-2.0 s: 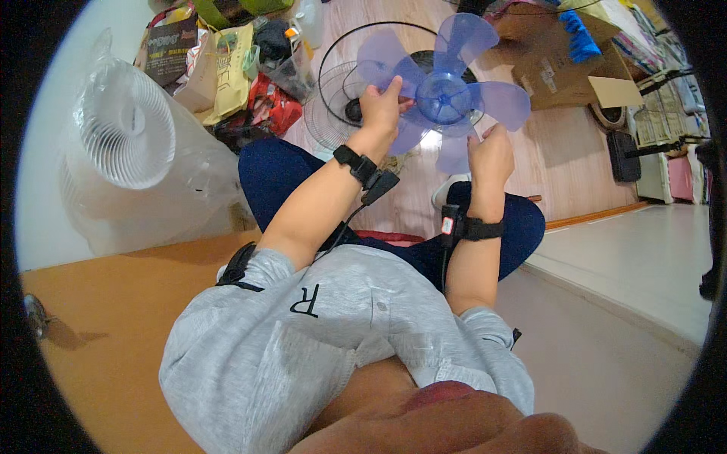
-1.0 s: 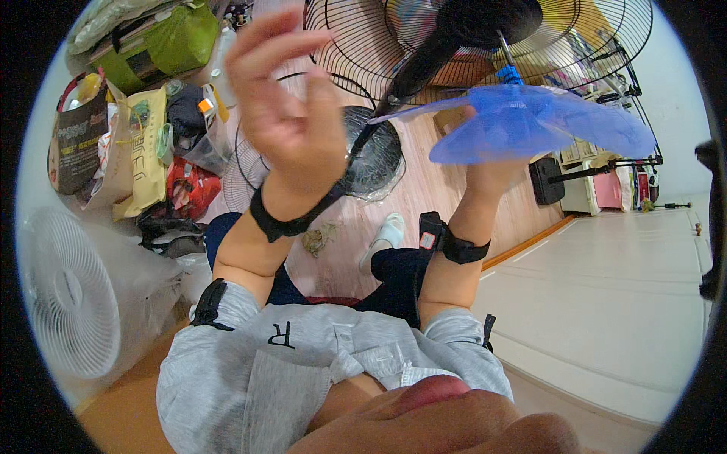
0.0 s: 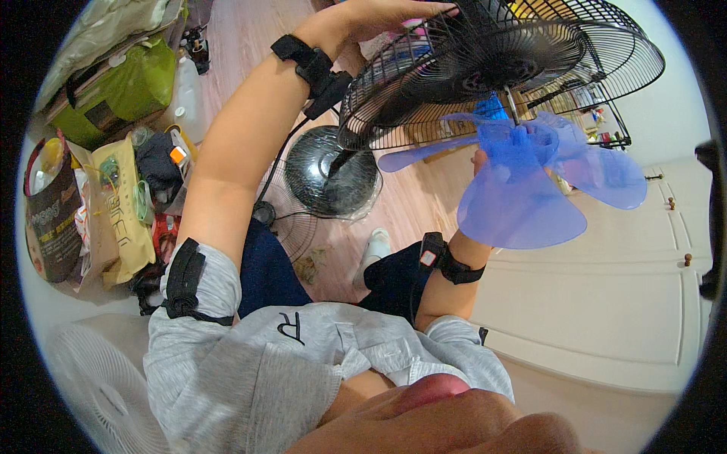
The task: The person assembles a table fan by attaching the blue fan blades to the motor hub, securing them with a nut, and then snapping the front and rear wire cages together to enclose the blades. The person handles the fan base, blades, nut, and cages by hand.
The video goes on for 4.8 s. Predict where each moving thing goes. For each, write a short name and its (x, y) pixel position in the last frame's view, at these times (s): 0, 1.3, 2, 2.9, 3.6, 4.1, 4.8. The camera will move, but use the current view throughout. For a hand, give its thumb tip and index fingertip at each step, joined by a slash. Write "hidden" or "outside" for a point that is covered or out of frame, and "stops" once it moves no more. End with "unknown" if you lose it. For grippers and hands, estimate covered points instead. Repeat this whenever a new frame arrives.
blue fan blades: (520, 153) (529, 117) (486, 90) (495, 83) (502, 85) (489, 69) (494, 67)
white plastic nut: hidden hidden (507, 159) (521, 130) (519, 123) (512, 108) (514, 105)
black standing fan with rear wire cage: (488, 66) (498, 85) (430, 93) stops
left hand: (446, 14)/outside (438, 23)/outside outside (480, 150)/(479, 126) (486, 138)/(495, 130) (478, 91)/(502, 107) (485, 83)/(503, 103)
right hand: (490, 148)/(531, 136) (475, 130)/(536, 107) (540, 154)/(515, 135) (511, 129)/(530, 121) (498, 121)/(532, 118) (500, 116)/(527, 105) (513, 110)/(526, 101)

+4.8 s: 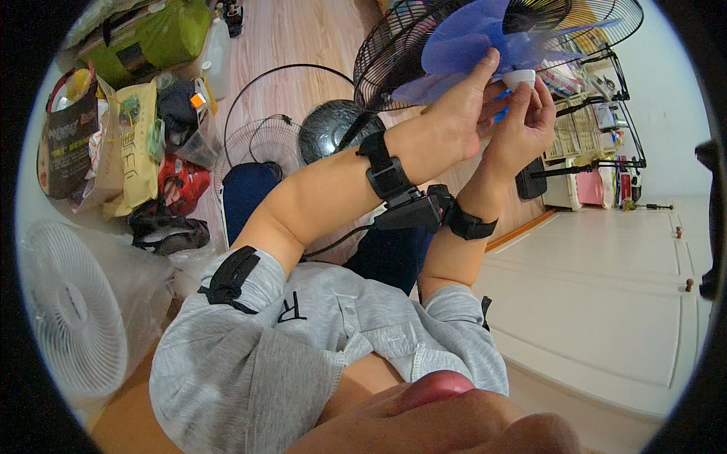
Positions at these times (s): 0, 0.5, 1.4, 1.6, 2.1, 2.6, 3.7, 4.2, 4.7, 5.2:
blue fan blades: (503, 45) (500, 37) (507, 44) (508, 47) (508, 45) (509, 45) (512, 46) (515, 57) stops
black standing fan with rear wire cage: (437, 45) (437, 45) (437, 45) (437, 45) (437, 45) (437, 45) (437, 45) (437, 45) (437, 45) (443, 64)
left hand: (489, 51)/(508, 76) (484, 47)/(506, 70) (485, 50)/(500, 75) (488, 52)/(504, 76) (486, 48)/(501, 73) (492, 52)/(501, 75) (492, 53)/(501, 76) (505, 101)/(501, 97) outside (529, 81)/(526, 2)
right hand: (517, 83)/(531, 78) (506, 78)/(526, 68) (518, 77)/(531, 76) (512, 78)/(525, 79) (506, 77)/(527, 70) (508, 79)/(526, 74) (517, 78)/(532, 74) (510, 74)/(529, 72) (500, 74)/(528, 66) (520, 75)/(531, 71)

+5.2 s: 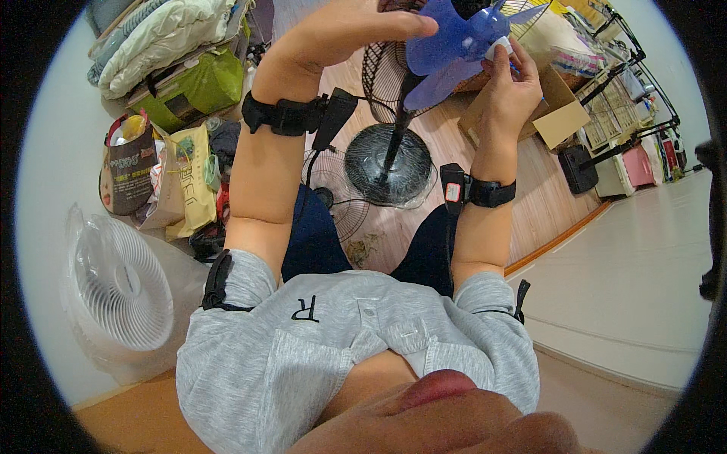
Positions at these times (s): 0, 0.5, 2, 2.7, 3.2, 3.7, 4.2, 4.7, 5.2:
white plastic nut: (499, 49) (501, 50) (493, 42) stops
left hand: (443, 32)/outside (458, 39)/outside (465, 104)/(473, 57) (471, 73)/(475, 43) stops
right hand: (496, 47)/(509, 42) (486, 55)/(506, 43) (483, 53)/(500, 37) (481, 39)/(494, 27) (489, 42)/(498, 32) (493, 40)/(504, 29) (489, 42)/(500, 28) (485, 46)/(500, 32) (482, 42)/(495, 30)

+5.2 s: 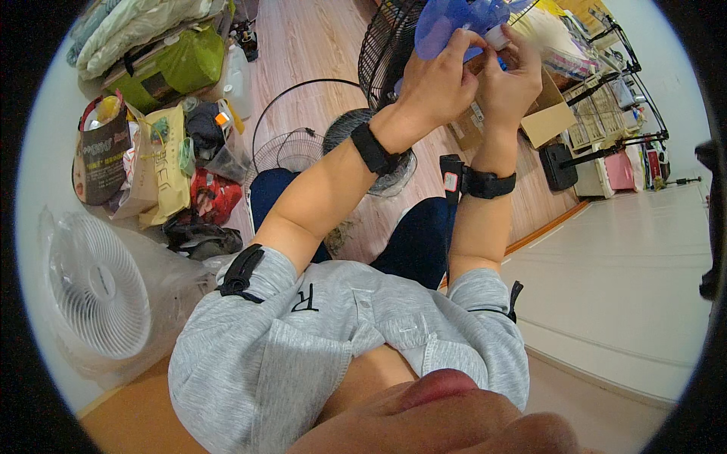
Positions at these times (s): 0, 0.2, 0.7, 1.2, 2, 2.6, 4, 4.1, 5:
blue fan blades: (477, 16) (476, 14) (470, 12) (475, 13) (472, 15) (471, 14) (503, 30) (504, 31) (493, 31)
white plastic nut: (496, 36) (499, 34) (491, 35) (498, 35) (493, 37) (493, 36) hidden hidden (506, 50)
black standing fan with rear wire cage: (406, 45) (406, 45) (406, 45) (406, 45) (406, 45) (406, 45) (449, 24) (453, 25) (445, 25)
left hand: (470, 68)/(479, 41) (468, 70)/(476, 47) (466, 67)/(472, 44) (465, 68)/(474, 43) (462, 67)/(470, 44) (463, 68)/(471, 42) (470, 84)/(481, 60) stops
right hand: (486, 39)/(502, 28) (490, 38)/(503, 31) (484, 40)/(498, 22) (489, 41)/(503, 32) (485, 44)/(502, 32) (486, 44)/(503, 31) (522, 62)/(531, 52) (523, 58)/(532, 52) (543, 69)/(522, 49)

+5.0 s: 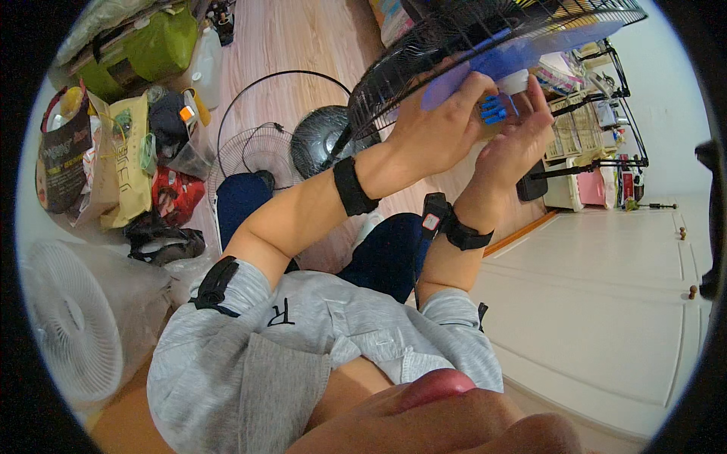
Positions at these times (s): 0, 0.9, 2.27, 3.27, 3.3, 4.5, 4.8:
blue fan blades: (505, 59) (490, 51) (515, 53) (483, 40) (484, 41) (492, 37) (488, 34)
white plastic nut: (513, 82) (511, 78) (487, 48) (488, 57) (489, 59) (493, 45) (490, 43)
black standing fan with rear wire cage: (454, 45) (417, 50) (391, 49) (459, 67) (459, 67) (435, 60) (433, 56)
left hand: (473, 112)/(490, 89) (461, 104)/(478, 80) (491, 71)/(493, 40) (507, 46)/outside (503, 48)/outside (473, 54)/(451, 43) (469, 55)/(445, 44)
right hand: (551, 112)/(528, 80) (552, 121)/(530, 92) (484, 48)/(491, 57) (485, 59)/(503, 58) (483, 61)/(505, 57) (485, 51)/(511, 46) (480, 47)/(505, 44)

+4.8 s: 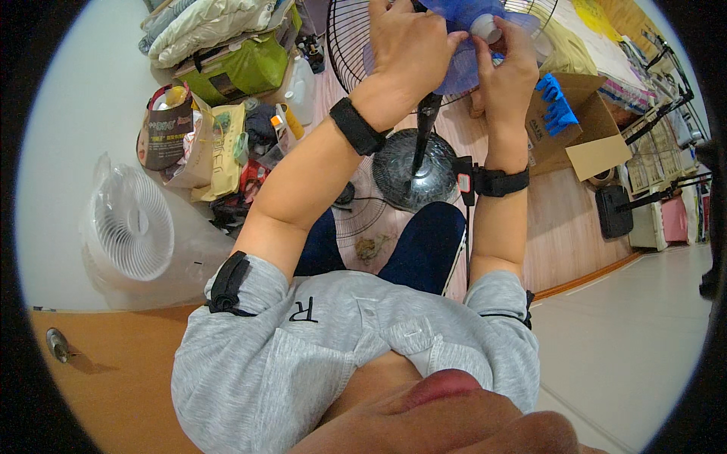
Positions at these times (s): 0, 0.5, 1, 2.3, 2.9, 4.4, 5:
blue fan blades: (469, 17) (465, 16) (466, 15) (463, 14) (463, 17) (471, 16) (457, 29)
black standing fan with rear wire cage: (437, 51) (434, 49) (436, 49) (436, 47) (436, 44) (412, 27) (388, 50)
left hand: (459, 39)/(437, 36) (452, 36)/(429, 30) (458, 39)/(437, 39) (455, 39)/(440, 38) (445, 26)/(420, 26) (428, 61)/(428, 37) (330, 31)/outside
right hand: (470, 32)/(495, 24) (465, 31)/(492, 23) (475, 26)/(494, 29) (468, 26)/(493, 26) (468, 28)/(493, 32) (475, 34)/(508, 29) (444, 45)/(494, 4)

